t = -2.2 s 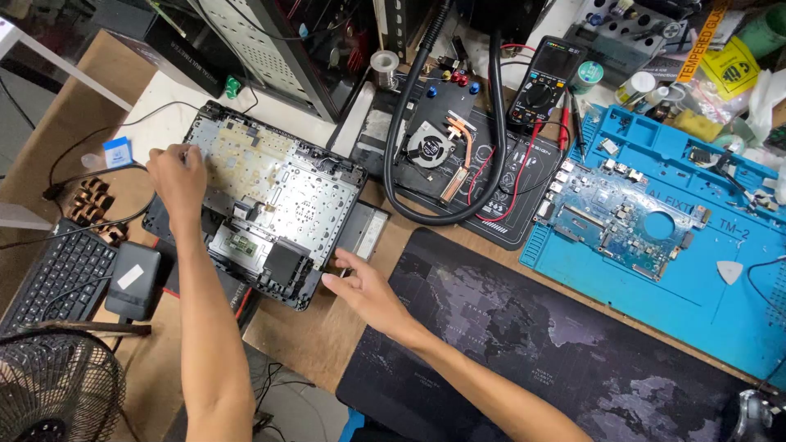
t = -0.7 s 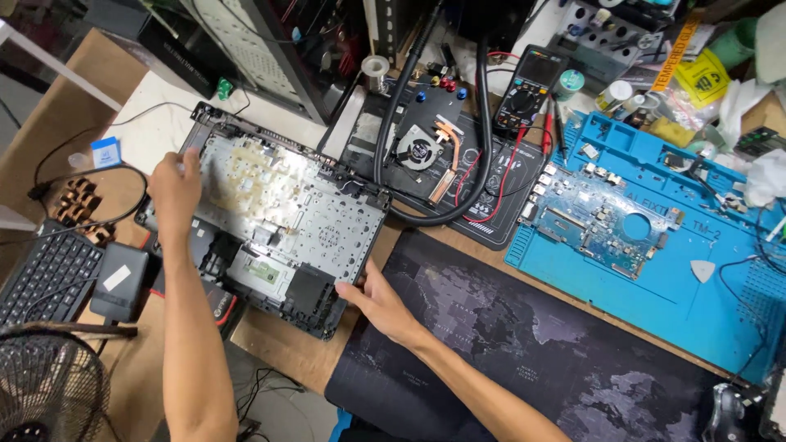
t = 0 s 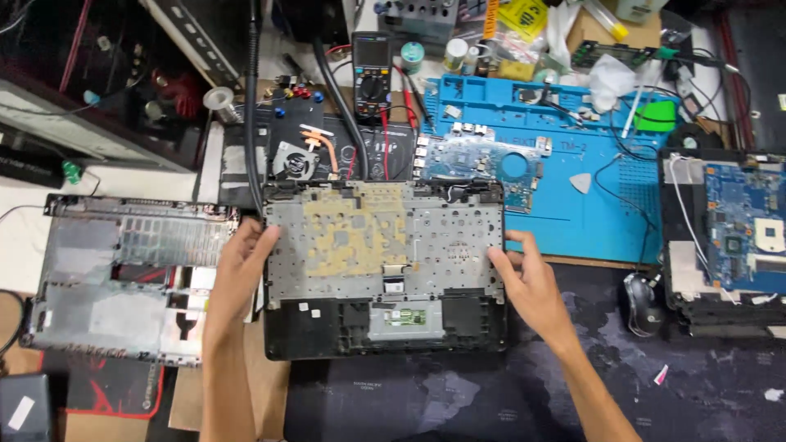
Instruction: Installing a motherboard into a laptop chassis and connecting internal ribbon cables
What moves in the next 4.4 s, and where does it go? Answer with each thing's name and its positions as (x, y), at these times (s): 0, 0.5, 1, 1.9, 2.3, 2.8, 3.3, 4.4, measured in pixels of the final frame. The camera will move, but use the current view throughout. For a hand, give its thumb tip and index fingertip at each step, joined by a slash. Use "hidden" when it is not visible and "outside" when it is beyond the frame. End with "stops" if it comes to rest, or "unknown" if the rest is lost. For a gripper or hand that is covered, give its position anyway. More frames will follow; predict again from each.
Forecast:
black laptop top case with metal keyboard plate: (386, 269) (456, 274) (455, 265) (459, 265) (461, 262) (484, 250) (483, 258) (483, 258)
blue motherboard with round cutout: (479, 169) (479, 169) (479, 169) (474, 161) (502, 136) (554, 119) (485, 179) (453, 211)
left hand: (274, 227)/(272, 241) (354, 234)/(342, 221) (341, 223)/(354, 211) (345, 219)/(360, 213) (358, 216)/(368, 220) (393, 190)/(383, 182) (390, 216)/(381, 199) (382, 217)/(382, 202)
right hand: (495, 255)/(501, 241) (569, 259)/(570, 265) (577, 166)/(582, 167) (534, 140)/(555, 127) (584, 98)/(593, 88) (664, 110)/(676, 102) (577, 158)/(579, 151) (530, 201)/(540, 173)

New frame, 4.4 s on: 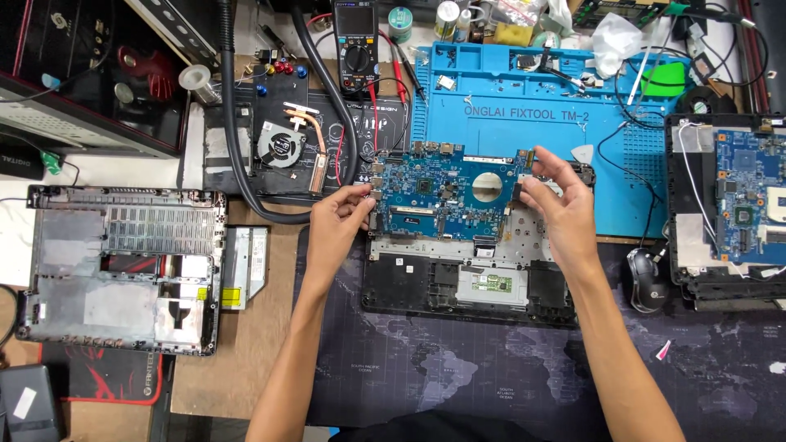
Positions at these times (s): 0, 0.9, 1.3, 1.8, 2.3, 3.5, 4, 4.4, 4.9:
blue motherboard with round cutout: (447, 193) (444, 193) (443, 204) (444, 197) (445, 198) (439, 202) (441, 200) (459, 172) (455, 173)
left hand: (372, 202)/(372, 187) (375, 210)/(373, 189) (374, 222)/(369, 200) (371, 207)/(369, 181) (374, 212)/(370, 185) (380, 217)/(372, 185) (381, 217)/(378, 180) (396, 185)/(396, 149) (387, 171)/(389, 146)
right hand: (527, 181)/(538, 150) (508, 198)/(526, 157) (494, 212)/(505, 180) (493, 206)/(505, 175) (494, 206)/(504, 178) (556, 209)/(573, 181) (570, 220)/(586, 200) (584, 191)/(600, 178) (563, 194)/(586, 173)

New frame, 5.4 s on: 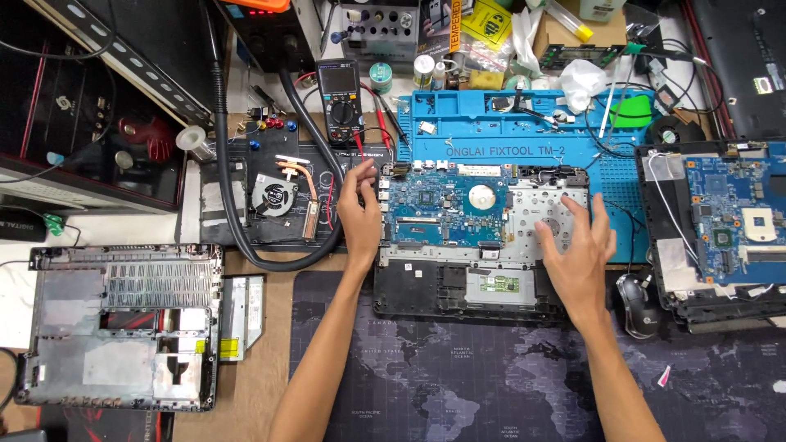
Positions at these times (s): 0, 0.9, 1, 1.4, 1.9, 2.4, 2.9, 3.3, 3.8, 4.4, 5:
dark-handled precision screwdriver: hidden (343, 50) (343, 47) (439, 56) (535, 207) (523, 214) stops
left hand: (364, 184)/(373, 160) (364, 181)/(374, 170) (364, 181)/(373, 169) (364, 183)/(370, 163) (374, 181)/(385, 165) (412, 132)/(415, 130) (411, 127)/(413, 126) (414, 129)/(419, 120) (406, 127)/(413, 130) (410, 127)/(417, 127) (412, 137)/(414, 123)
right hand: (536, 223)/(561, 197) (349, 90)/(333, 38) (352, 89)/(332, 35) (414, 90)/(428, 41) (542, 192)/(539, 179) (541, 194)/(537, 186) stops

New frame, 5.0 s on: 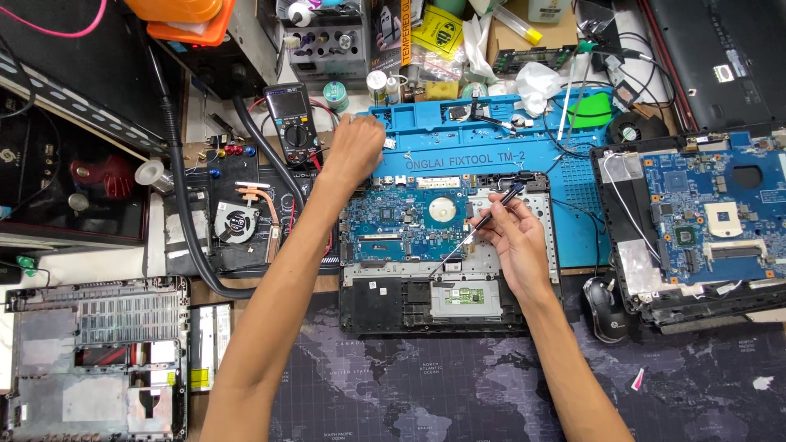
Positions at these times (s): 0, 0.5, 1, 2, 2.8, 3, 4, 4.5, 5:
dark-handled precision screwdriver: (480, 225) (479, 224) (480, 226) (478, 211) stops
left hand: (375, 150)/(375, 136) (373, 146)/(370, 140) (368, 146)/(369, 144) (399, 220)/(403, 219) (410, 226)/(408, 219) (413, 222)/(410, 218) (413, 223)/(405, 224) stops
right hand: (495, 204)/(491, 195) (495, 203)/(491, 195) (495, 204)/(491, 196) (501, 203)/(505, 197) stops

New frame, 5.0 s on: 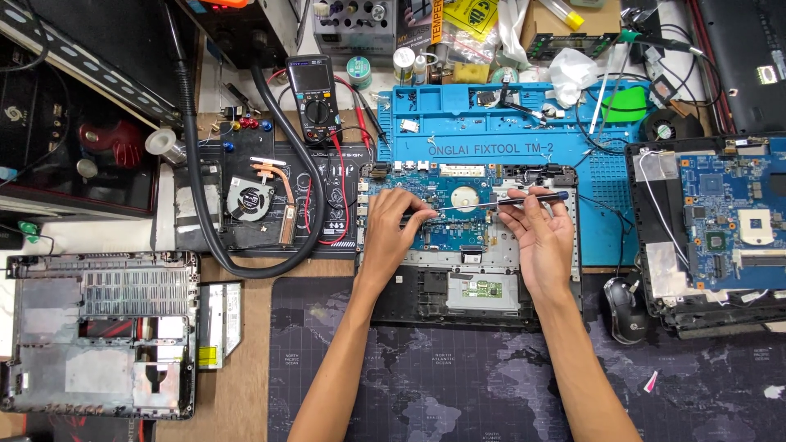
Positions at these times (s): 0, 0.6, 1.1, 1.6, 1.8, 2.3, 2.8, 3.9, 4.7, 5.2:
dark-handled precision screwdriver: (505, 201) (503, 202) (505, 204) (420, 228) (364, 243) (345, 242) (357, 158) (345, 148) (337, 143) (336, 144)
left hand: (437, 212)/(426, 215) (428, 208)/(420, 195) (349, 217)/(358, 206) (349, 226)/(355, 209) (350, 226)/(356, 209) (351, 229)/(355, 210) (351, 228)/(345, 199) (351, 229)/(346, 201) (352, 226)/(352, 202) (351, 227)/(353, 206)
right hand: (532, 196)/(535, 189) (530, 198)/(536, 187) (530, 198)/(567, 181) (419, 233)/(461, 220) (365, 250)/(371, 240) (353, 243)/(351, 231) (366, 155)/(374, 134) (339, 144)/(354, 126) (331, 146)/(334, 132) (332, 144)/(333, 126)

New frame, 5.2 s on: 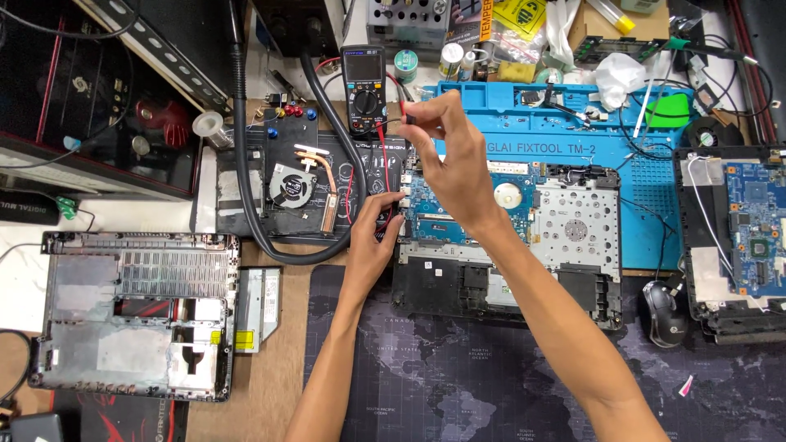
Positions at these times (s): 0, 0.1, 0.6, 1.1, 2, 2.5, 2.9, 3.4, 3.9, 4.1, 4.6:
dark-handled precision screwdriver: (409, 126) (404, 129) (523, 140) (555, 195) stops
left hand: (401, 215)/(406, 193) (400, 214)/(405, 192) (400, 213)/(408, 197) (404, 212)/(417, 202) (435, 119)/(438, 121) (434, 126)/(444, 121) (433, 128)/(442, 118) (442, 119)/(445, 118) stops
right hand: (405, 126)/(409, 108) (401, 129)/(399, 109) (514, 134)/(572, 108) (575, 189)/(615, 178) stops

